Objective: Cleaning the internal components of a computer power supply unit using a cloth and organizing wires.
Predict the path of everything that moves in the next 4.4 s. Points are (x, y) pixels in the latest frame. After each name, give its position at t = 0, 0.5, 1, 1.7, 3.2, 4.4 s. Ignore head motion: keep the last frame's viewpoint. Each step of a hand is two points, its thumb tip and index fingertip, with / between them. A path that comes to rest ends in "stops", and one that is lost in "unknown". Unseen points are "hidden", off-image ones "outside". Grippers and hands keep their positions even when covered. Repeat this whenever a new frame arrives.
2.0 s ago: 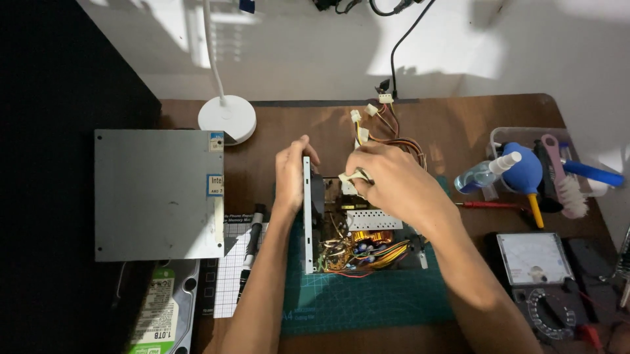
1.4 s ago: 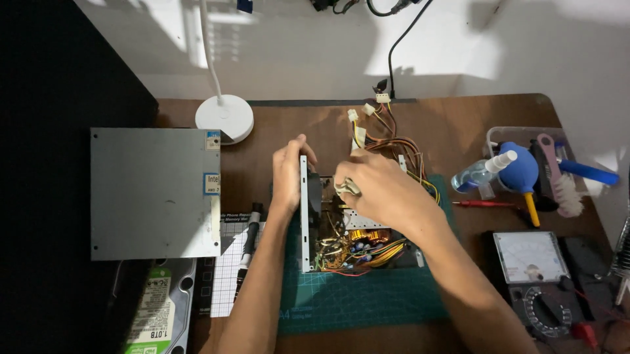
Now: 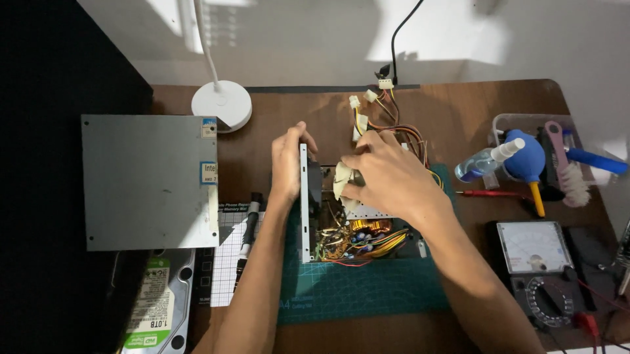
pale yellow cleaning cloth: (345, 181) (342, 178) (344, 180) (351, 173) (349, 156) (353, 169)
right hand: (346, 190)/(349, 165) (346, 189)/(355, 156) (356, 185)/(332, 170) (353, 190)/(352, 167) (373, 154)/(375, 168) (365, 180)/(353, 170)

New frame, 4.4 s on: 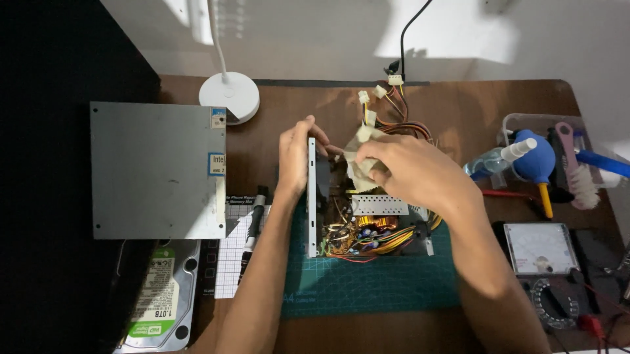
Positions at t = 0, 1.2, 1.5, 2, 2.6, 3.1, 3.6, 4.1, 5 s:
right hand: (374, 176)/(361, 166) (396, 169)/(378, 154) (391, 186)/(369, 152) (386, 182)/(377, 162) (401, 186)/(372, 163) (411, 180)/(389, 159) (381, 182)/(371, 170) (360, 186)/(359, 163) (350, 185)/(351, 168)

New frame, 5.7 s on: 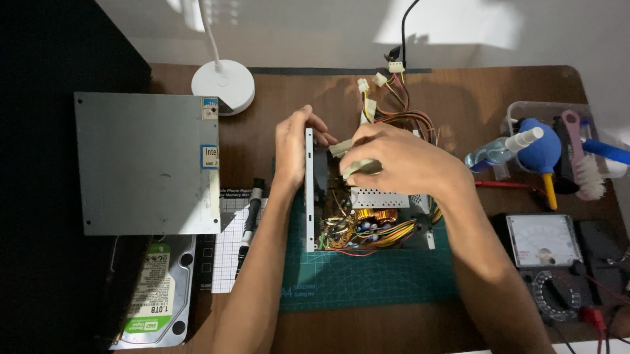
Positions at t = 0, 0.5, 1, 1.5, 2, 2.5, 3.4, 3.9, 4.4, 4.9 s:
right hand: (353, 178)/(345, 173) (340, 174)/(337, 164) (355, 175)/(351, 157) (357, 177)/(357, 158) (376, 165)/(366, 160) (370, 157)/(361, 152) (373, 166)/(373, 173) (353, 170)/(357, 171) (370, 165)/(367, 170) (370, 162)/(367, 170)

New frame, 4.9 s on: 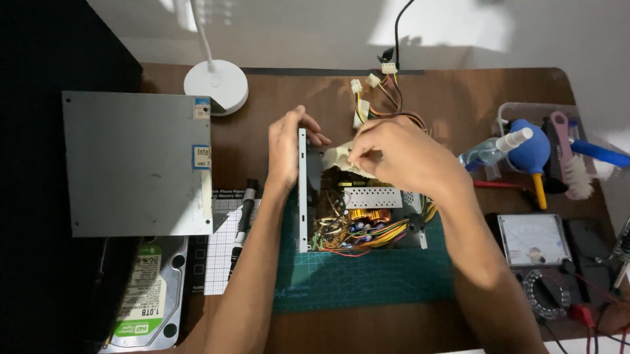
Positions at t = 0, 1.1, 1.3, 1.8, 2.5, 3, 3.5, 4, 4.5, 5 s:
pale yellow cleaning cloth: (344, 159) (347, 164) (345, 167) (354, 162) (357, 152) (347, 160) (360, 161) stops
right hand: (364, 162)/(360, 170) (359, 174)/(351, 166) (343, 171)/(339, 167) (362, 175)/(349, 153) (321, 205)/(343, 163) (377, 175)/(383, 190) (382, 167)/(372, 150) (382, 167)/(377, 160) (382, 174)/(378, 158) (380, 161)/(378, 157)

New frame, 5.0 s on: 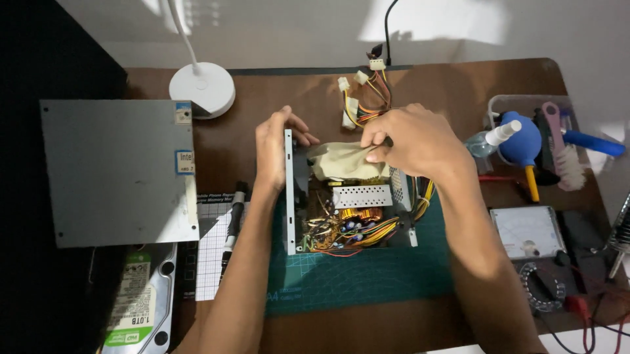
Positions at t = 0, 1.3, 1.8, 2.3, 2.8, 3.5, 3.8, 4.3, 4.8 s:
right hand: (368, 160)/(366, 155) (364, 153)/(368, 153) (347, 176)/(354, 158) (347, 159)/(352, 153) (343, 171)/(349, 154) (333, 166)/(349, 155) (328, 168)/(350, 156) (323, 170)/(346, 152) (328, 166)/(334, 150)

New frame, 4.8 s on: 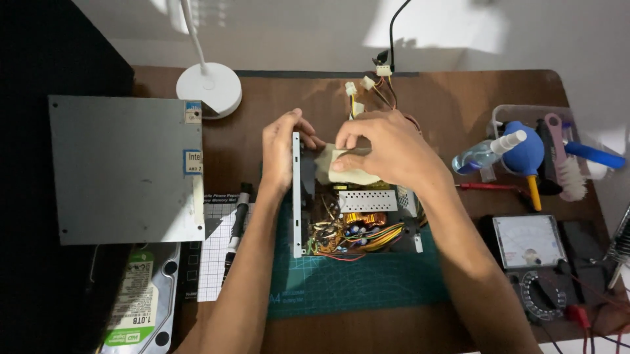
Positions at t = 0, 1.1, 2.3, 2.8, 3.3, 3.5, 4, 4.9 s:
pale yellow cleaning cloth: (343, 166) (335, 169) (350, 167) (347, 149) (348, 156) (343, 158) (349, 161) (341, 164)
right hand: (335, 169)/(341, 154) (339, 171)/(341, 173) (348, 161)/(345, 157) (349, 146)/(336, 139) (366, 136)/(355, 153) (347, 161)/(349, 160) (362, 167)/(326, 154) (336, 173)/(329, 170)

